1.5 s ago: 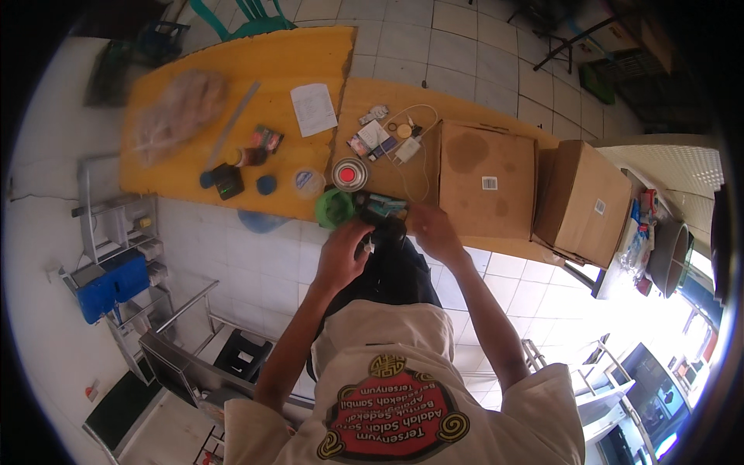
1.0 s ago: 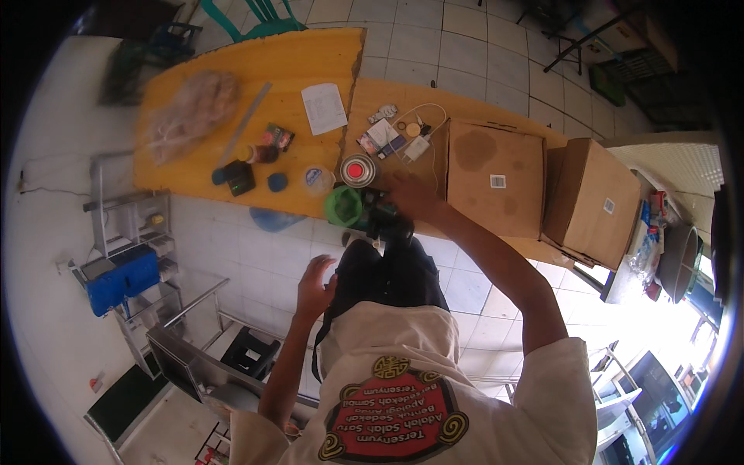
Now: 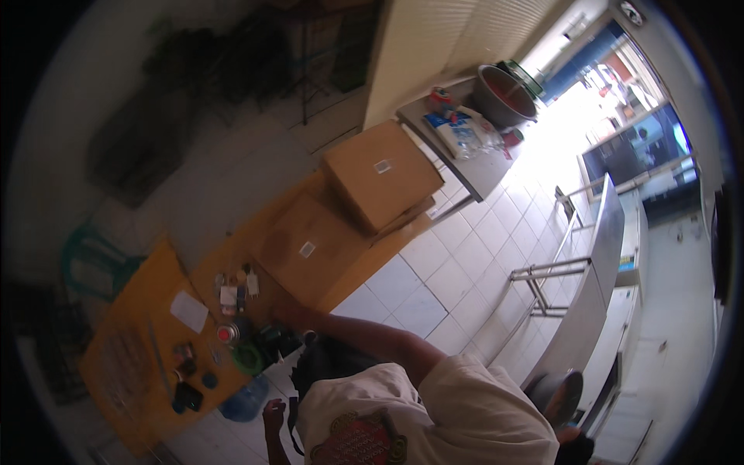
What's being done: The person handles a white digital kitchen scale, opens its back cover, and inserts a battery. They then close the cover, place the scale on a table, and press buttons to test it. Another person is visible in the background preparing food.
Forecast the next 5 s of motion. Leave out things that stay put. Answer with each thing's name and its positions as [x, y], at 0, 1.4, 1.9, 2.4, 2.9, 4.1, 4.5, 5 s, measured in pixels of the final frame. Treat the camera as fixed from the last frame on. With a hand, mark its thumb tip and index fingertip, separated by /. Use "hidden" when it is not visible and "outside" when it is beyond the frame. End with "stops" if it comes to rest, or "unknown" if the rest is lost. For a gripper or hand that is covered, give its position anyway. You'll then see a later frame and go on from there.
black AA battery: hidden hidden hidden [560, 166] [608, 339] outside outside hidden
left hand: [284, 404]/[281, 400] [510, 190]/[506, 190] [513, 130]/[512, 125] [559, 166]/[556, 168] [612, 334]/[606, 341] outside outside unknown
right hand: [276, 322]/[273, 320] [500, 296]/[499, 298] [516, 290]/[513, 292] [508, 287]/[504, 288] [532, 339]/[527, 338] outside outside unknown

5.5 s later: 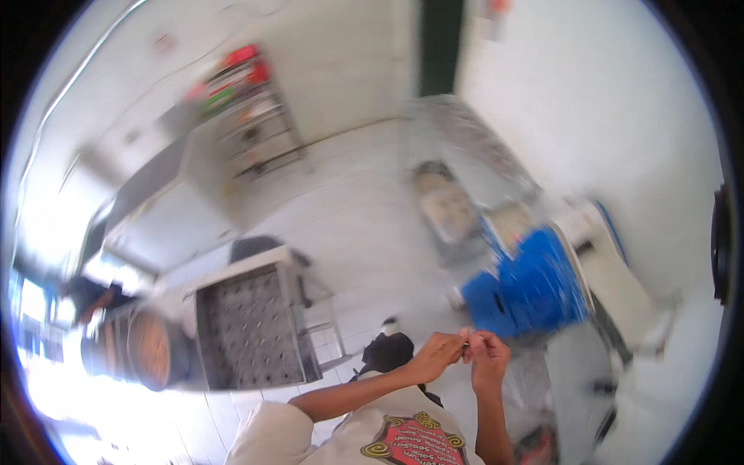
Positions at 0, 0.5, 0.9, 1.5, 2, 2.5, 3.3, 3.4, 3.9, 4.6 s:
white digital kitchen scale: [197, 315] [197, 315] [197, 315] [197, 315] [197, 315] [197, 315] [208, 308] [203, 308] [167, 280] [141, 279]
white plastic battery cover: hidden hidden hidden hidden hidden hidden hidden hidden [170, 294] [137, 293]
black AA battery: [466, 344] [382, 203] hidden hidden hidden hidden hidden hidden [145, 291] [129, 300]
left hand: [463, 329]/[458, 359] [393, 201]/[390, 208] [328, 163]/[331, 169] [250, 163]/[253, 172] [191, 227]/[194, 237] [199, 333]/[211, 353] [208, 324]/[226, 349] [202, 321]/[221, 346] [172, 284]/[183, 298] [157, 275]/[156, 299]
right hand: [476, 337]/[470, 340] [435, 177]/[436, 189] [351, 143]/[360, 153] [262, 125]/[272, 125] [199, 176]/[206, 175] [166, 234]/[170, 227] [149, 277]/[154, 273] [153, 285]/[157, 281] [147, 283]/[151, 286] [136, 290]/[136, 304]

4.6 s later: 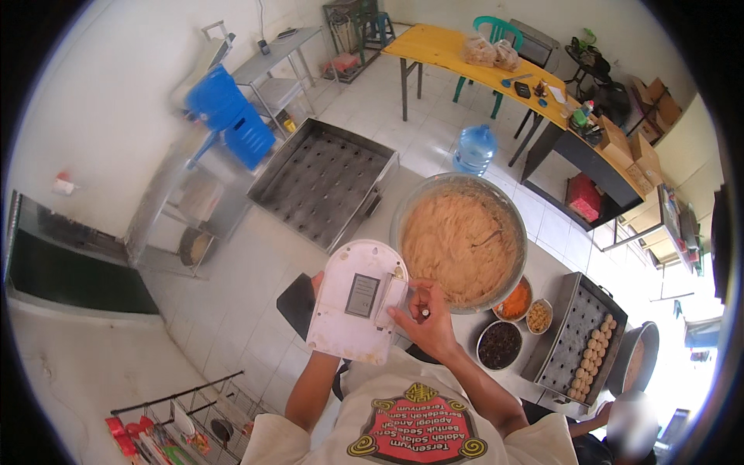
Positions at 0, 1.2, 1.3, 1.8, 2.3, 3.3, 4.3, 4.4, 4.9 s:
white digital kitchen scale: [357, 302] [314, 253] [312, 252] [316, 253] [311, 255] [317, 270] [314, 280] [319, 278] [322, 277]
white plastic battery cover: [392, 302] [369, 290] [365, 292] [361, 313] hidden hidden hidden hidden hidden
black AA battery: [424, 313] [409, 309] [406, 311] [399, 334] [401, 333] [404, 330] hidden hidden [380, 291]
black and gold AA battery: hidden [375, 268] [373, 269] [366, 279] [354, 278] [379, 309] [418, 307] stops
left hand: [319, 272]/[359, 260] [299, 220]/[354, 221] [298, 219]/[352, 220] [300, 218]/[348, 219] [289, 219]/[331, 216] [299, 232]/[340, 236] [285, 238]/[331, 242] [288, 234]/[337, 240] [299, 232]/[352, 241]
right hand: [393, 312]/[408, 286] [373, 293]/[384, 276] [368, 298]/[377, 283] [364, 315]/[370, 306] [393, 302]/[400, 300] [369, 321]/[387, 299] [422, 333]/[418, 319] [417, 324]/[415, 300] [368, 295]/[370, 271]

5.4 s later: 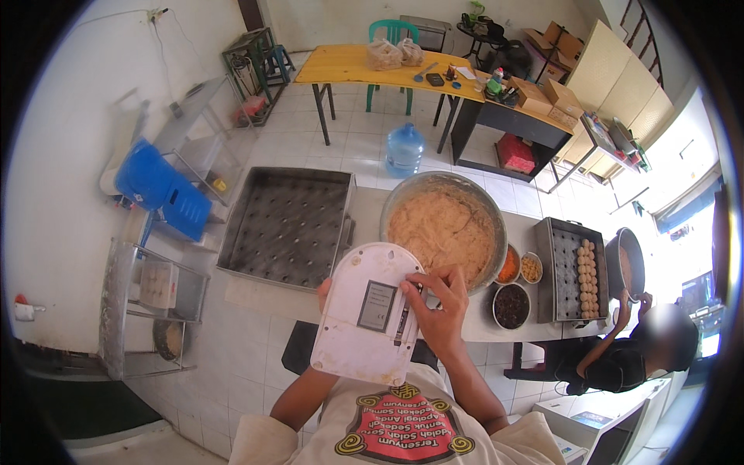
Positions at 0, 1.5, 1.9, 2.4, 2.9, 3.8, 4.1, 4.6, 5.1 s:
white digital kitchen scale: [366, 314] [365, 303] [360, 301] [330, 296] [333, 304] [361, 319] [361, 318] [363, 315] [361, 307]
white plastic battery cover: hidden hidden hidden hidden [419, 297] [418, 270] [414, 275] [401, 310] [400, 300]
black AA battery: [413, 288] [401, 284] [396, 281] [357, 271] [367, 284] [401, 300] [403, 301] hidden hidden
left hand: [324, 276]/[372, 266] [318, 274]/[369, 260] [314, 272]/[364, 256] [274, 275]/[304, 256] [282, 277]/[317, 259] [328, 273]/[373, 268] [329, 272]/[375, 267] [331, 269]/[376, 263] [318, 274]/[366, 259]
right hand: [408, 286]/[413, 277] [404, 301]/[403, 282] [403, 300]/[403, 280] [393, 315]/[399, 304] [434, 305]/[436, 296] [422, 282]/[417, 265] [415, 286]/[410, 270] [409, 305]/[403, 285] [408, 301]/[406, 268]

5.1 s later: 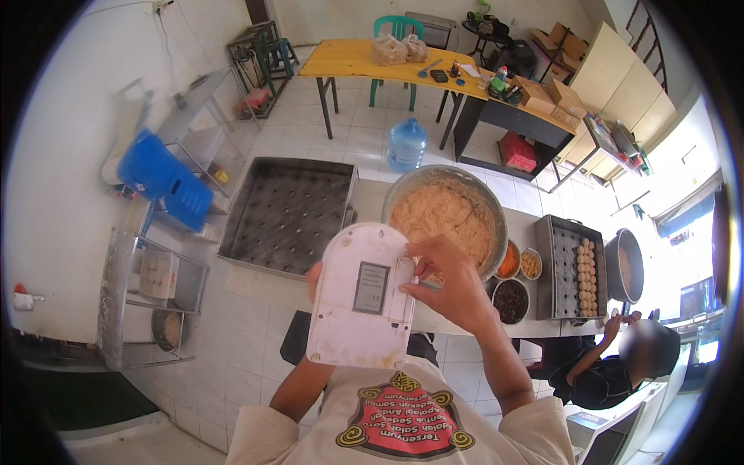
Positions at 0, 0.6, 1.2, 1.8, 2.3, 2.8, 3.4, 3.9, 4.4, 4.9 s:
white plastic battery cover: [401, 288] [396, 280] [423, 280] [401, 273] [399, 272] [403, 273] [405, 278] [393, 279] [394, 280] [390, 273]
left hand: [320, 261]/[367, 247] [309, 274]/[361, 244] [304, 273]/[360, 244] [309, 275]/[359, 245] [316, 280]/[366, 244] [319, 284]/[368, 249] [321, 272]/[365, 242] [307, 265]/[362, 241] [327, 282]/[367, 252] [314, 266]/[358, 241]
right hand: [409, 289]/[408, 256] [388, 270]/[408, 254] [417, 251]/[428, 245] [393, 272]/[402, 257] [396, 280]/[402, 256] [402, 279]/[407, 258] [401, 269]/[407, 250] [405, 313]/[405, 282] [397, 295]/[409, 272] [388, 308]/[390, 302]

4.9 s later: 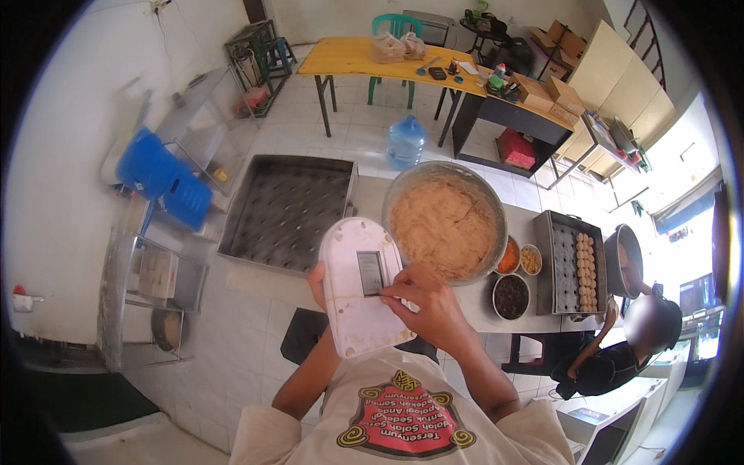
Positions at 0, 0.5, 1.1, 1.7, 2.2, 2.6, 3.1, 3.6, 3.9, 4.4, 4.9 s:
white digital kitchen scale: [364, 287] [354, 283] [363, 292] [372, 299] [392, 310] [381, 281] [407, 258] [395, 266] [393, 265] [393, 274] [394, 276]
white plastic battery cover: [393, 267] [387, 269] [399, 280] [410, 290] [415, 300] hidden hidden hidden hidden hidden hidden
left hand: [317, 261]/[360, 236] [304, 256]/[356, 236] [318, 259]/[368, 246] [334, 263]/[378, 253] [365, 268]/[400, 262] [364, 252]/[368, 237] [355, 266]/[345, 236] [370, 292]/[355, 258] [367, 285]/[358, 258] [352, 274]/[365, 268] [356, 267]/[363, 259]
right hand: [392, 303]/[393, 297] [388, 324]/[396, 315] [397, 294]/[403, 286] [408, 281]/[417, 275] [402, 287]/[401, 279] [407, 339]/[410, 304] [429, 304]/[428, 284] [407, 304]/[414, 281] [404, 306]/[411, 281] [430, 279]/[425, 269] [430, 283]/[427, 272]

